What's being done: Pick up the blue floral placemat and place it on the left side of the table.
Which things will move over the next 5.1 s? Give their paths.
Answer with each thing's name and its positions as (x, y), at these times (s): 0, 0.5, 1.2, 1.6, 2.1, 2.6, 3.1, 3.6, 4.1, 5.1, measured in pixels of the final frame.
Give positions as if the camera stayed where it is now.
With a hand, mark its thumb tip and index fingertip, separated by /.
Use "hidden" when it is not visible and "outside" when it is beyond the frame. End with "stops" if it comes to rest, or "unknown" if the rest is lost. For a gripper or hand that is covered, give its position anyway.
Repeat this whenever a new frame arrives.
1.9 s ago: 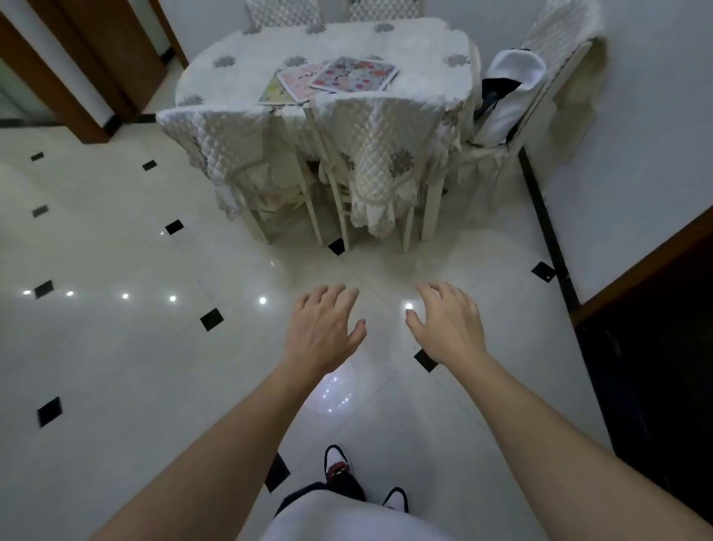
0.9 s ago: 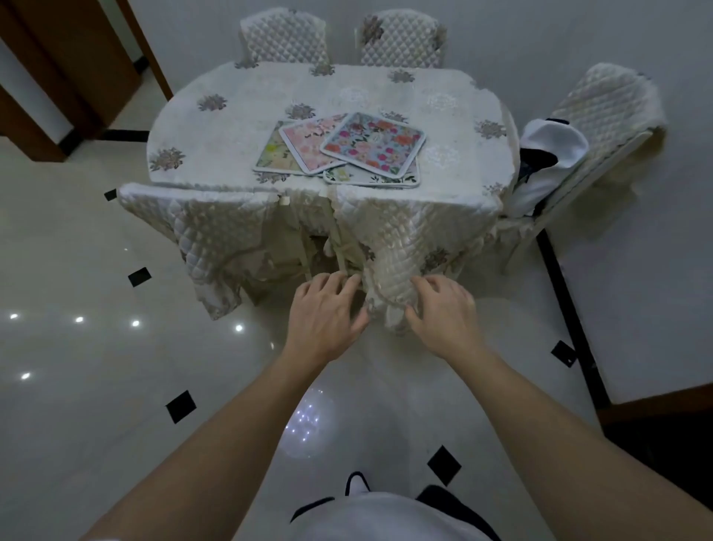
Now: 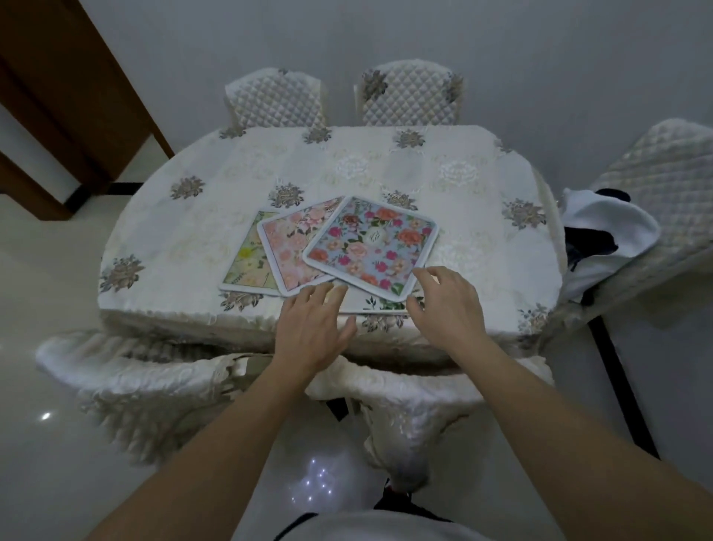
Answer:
blue floral placemat: (372, 244) (372, 244) (372, 244) (372, 242) (375, 237) (386, 216) (324, 246) (175, 335) outside outside
left hand: (352, 317)/(339, 289) (348, 262)/(339, 244) (335, 226)/(331, 217) (339, 226)/(330, 214) (338, 212)/(335, 218) (334, 185)/(337, 197) (249, 232)/(257, 246) (51, 377)/(76, 390) outside outside
right hand: (413, 297)/(417, 273) (406, 260)/(412, 242) (422, 257)/(433, 255) (413, 255)/(424, 263) (422, 238)/(427, 246) (456, 205)/(446, 222) (390, 213)/(388, 230) (236, 265)/(246, 282) (25, 319)/(52, 331) outside

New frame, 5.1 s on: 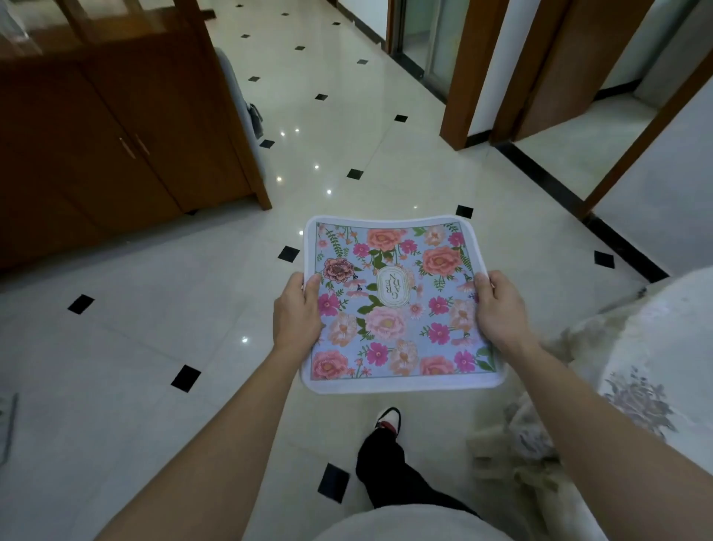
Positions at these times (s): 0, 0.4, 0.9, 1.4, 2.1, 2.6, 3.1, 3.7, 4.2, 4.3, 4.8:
blue floral placemat: (396, 302) (440, 205) (512, 157) (570, 122) (701, 119) outside outside outside outside outside outside
left hand: (316, 276)/(314, 297) (380, 170)/(374, 190) (471, 120)/(460, 137) (546, 86)/(532, 98) (684, 81)/(673, 91) outside outside outside outside outside outside
right hand: (481, 274)/(475, 293) (513, 195)/(505, 212) (581, 158)/(567, 171) (634, 135)/(619, 147) outside outside outside outside outside outside outside

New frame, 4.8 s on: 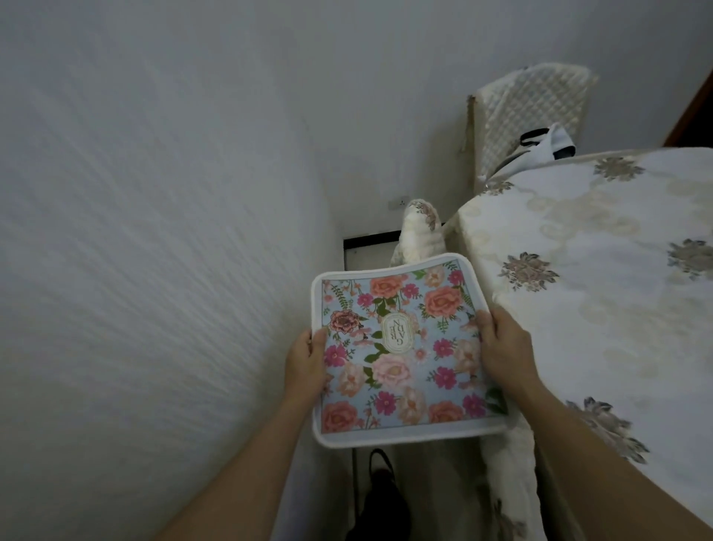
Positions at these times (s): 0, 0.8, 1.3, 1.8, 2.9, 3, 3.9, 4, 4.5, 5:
blue floral placemat: (401, 349) (416, 222) (504, 196) (562, 234) (560, 271) stops
left hand: (322, 332)/(331, 342) (366, 199)/(370, 210) (471, 162)/(469, 173) (549, 197)/(530, 198) (542, 234)/(536, 236) (541, 234)/(535, 236) (549, 268)/(576, 258) (546, 264)/(573, 253) (552, 253)/(576, 246) (569, 282)/(606, 284)
right hand: (481, 311)/(476, 327) (482, 212)/(478, 229) (572, 209)/(560, 225) (620, 277)/(601, 289) (601, 322)/(600, 333) (600, 323)/(601, 334) (556, 274)/(595, 284) (559, 281)/(604, 291) (566, 277)/(614, 291) (583, 296)/(635, 313)

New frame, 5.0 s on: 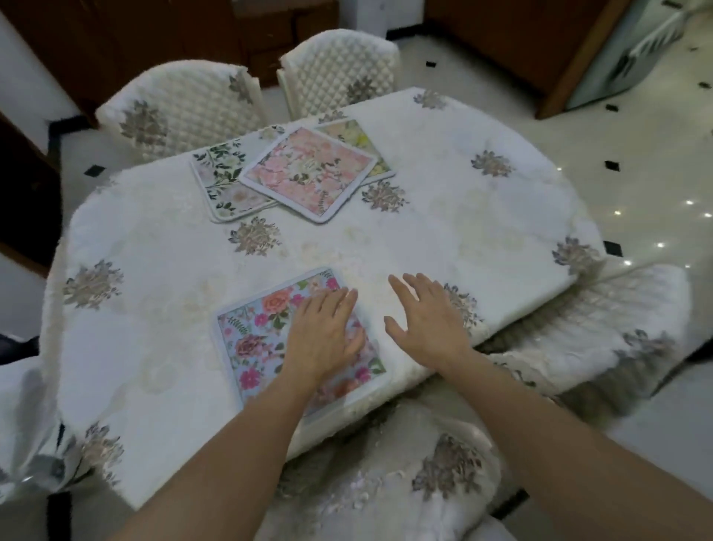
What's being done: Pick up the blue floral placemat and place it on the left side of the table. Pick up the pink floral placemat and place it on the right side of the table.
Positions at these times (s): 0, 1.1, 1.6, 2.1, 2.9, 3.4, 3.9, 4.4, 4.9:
left hand: (360, 332)/(349, 300) outside outside outside outside outside/(703, 86) (598, 57)/(578, 51) (525, 29)/(507, 26) outside
right hand: (388, 318)/(396, 280) outside outside outside outside outside (615, 53)/(607, 41) (540, 31)/(532, 22) outside

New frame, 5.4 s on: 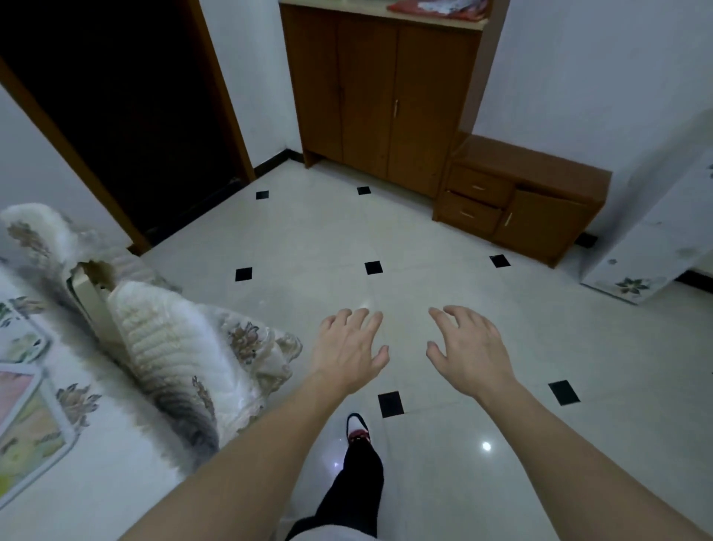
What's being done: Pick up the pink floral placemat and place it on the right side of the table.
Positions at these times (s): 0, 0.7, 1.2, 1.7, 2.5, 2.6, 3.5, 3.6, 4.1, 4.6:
pink floral placemat: (13, 393) (13, 393) (13, 393) (13, 393) (13, 393) (13, 393) outside outside outside outside
left hand: (386, 348)/(374, 321) (337, 203)/(327, 193) (269, 167)/(255, 167) (172, 169)/(153, 176) outside outside outside outside outside outside
right hand: (434, 348)/(439, 319) (358, 201)/(360, 187) (293, 159)/(288, 150) (188, 154)/(174, 150) outside outside outside outside outside outside

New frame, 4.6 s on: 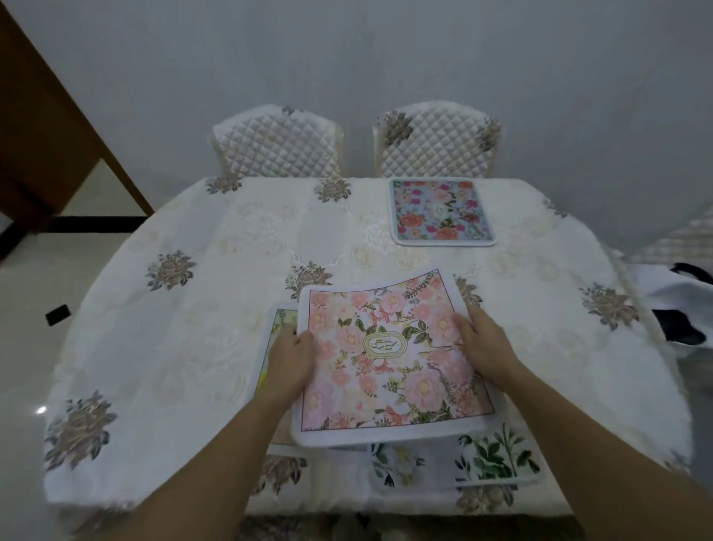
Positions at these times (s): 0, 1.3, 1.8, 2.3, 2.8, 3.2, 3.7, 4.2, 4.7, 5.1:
pink floral placemat: (389, 357) outside outside outside outside outside outside outside (12, 140) (103, 113)
left hand: (305, 331)/(313, 337) outside outside outside outside outside outside outside outside (61, 79)/(62, 89)
right hand: (457, 314)/(455, 320) (192, 485)/(209, 500) outside outside outside outside outside outside (39, 121)/(42, 131) (128, 100)/(133, 111)

